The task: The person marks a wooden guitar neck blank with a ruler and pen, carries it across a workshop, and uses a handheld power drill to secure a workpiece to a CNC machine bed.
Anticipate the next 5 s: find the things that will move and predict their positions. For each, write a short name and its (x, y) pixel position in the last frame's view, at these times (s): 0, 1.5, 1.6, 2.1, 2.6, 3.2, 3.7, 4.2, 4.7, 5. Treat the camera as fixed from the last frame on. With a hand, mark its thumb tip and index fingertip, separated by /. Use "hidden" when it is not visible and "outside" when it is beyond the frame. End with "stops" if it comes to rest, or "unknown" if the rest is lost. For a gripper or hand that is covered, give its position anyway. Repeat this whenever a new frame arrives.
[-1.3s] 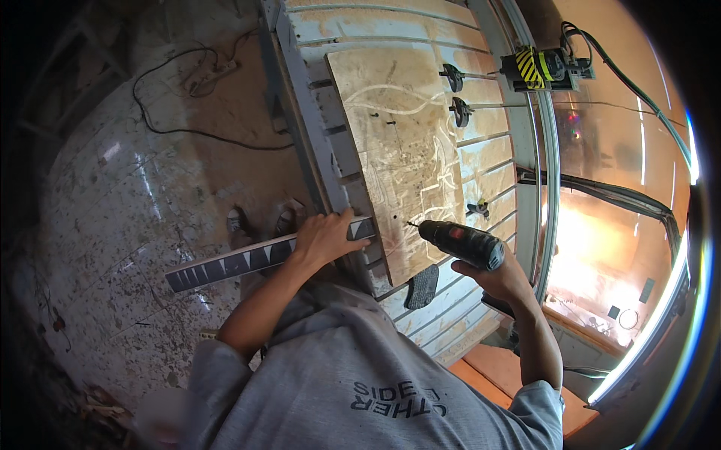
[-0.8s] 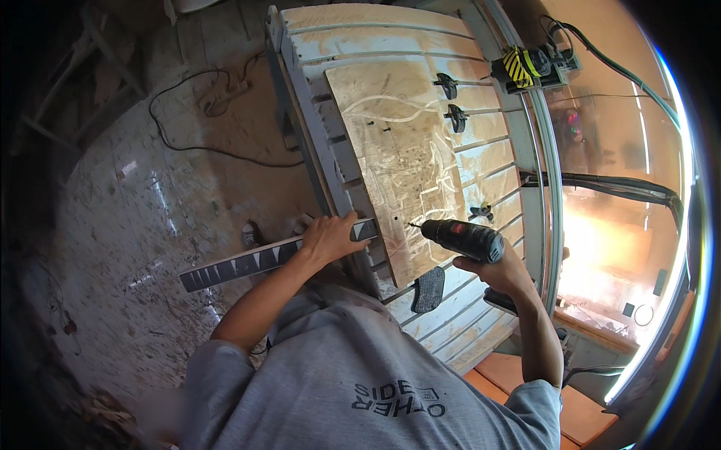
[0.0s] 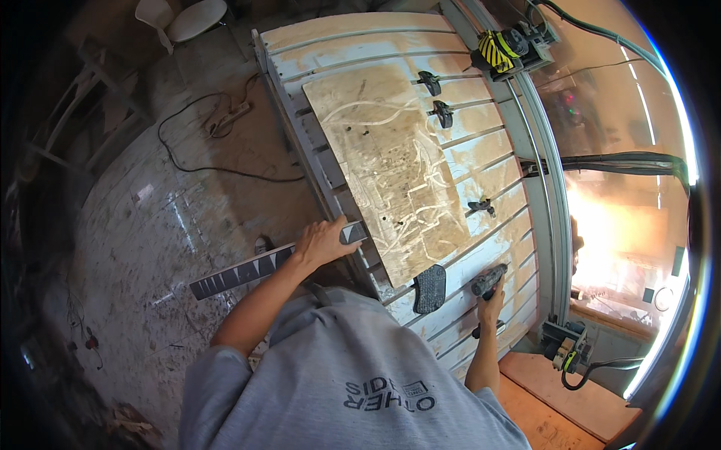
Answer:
dark guitar fretboard with triangular inlays: (277, 260) (273, 267) (275, 267) (277, 265) (278, 266) (302, 253) stops
left hand: (358, 245)/(338, 228) (355, 243)/(338, 225) (356, 243)/(339, 225) (356, 244)/(337, 225) (357, 244)/(337, 225) (378, 216)/(378, 188) (383, 216)/(410, 205) (374, 217)/(426, 208) (375, 215)/(426, 204) unknown
right hand: (480, 298)/(506, 273) (445, 224)/(462, 207) (445, 224)/(461, 207) (444, 225)/(460, 205) (444, 225)/(459, 206) (444, 226)/(457, 208) (442, 227)/(456, 208) (470, 252)/(486, 234) (458, 340)/(495, 324) (474, 314)/(502, 294)

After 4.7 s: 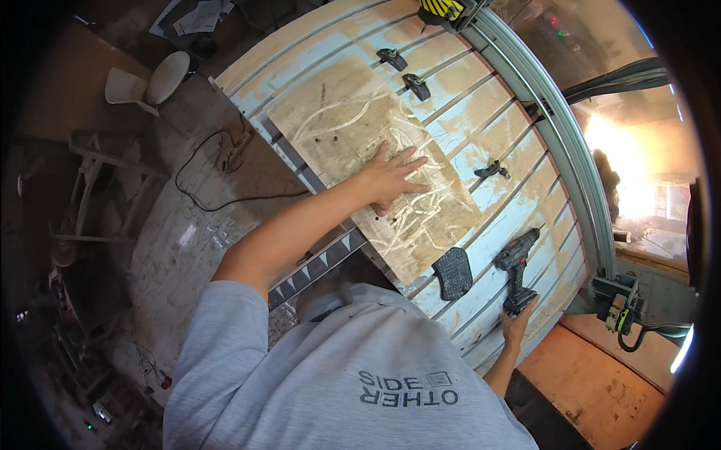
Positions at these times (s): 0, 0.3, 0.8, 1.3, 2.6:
black cordless power drill: (516, 253) (515, 253) (525, 253) (366, 250) (339, 219)
right hand: (503, 316)/(539, 293) (513, 286)/(539, 259) (526, 266)/(530, 260) (451, 271)/(458, 261) (458, 253)/(458, 241)

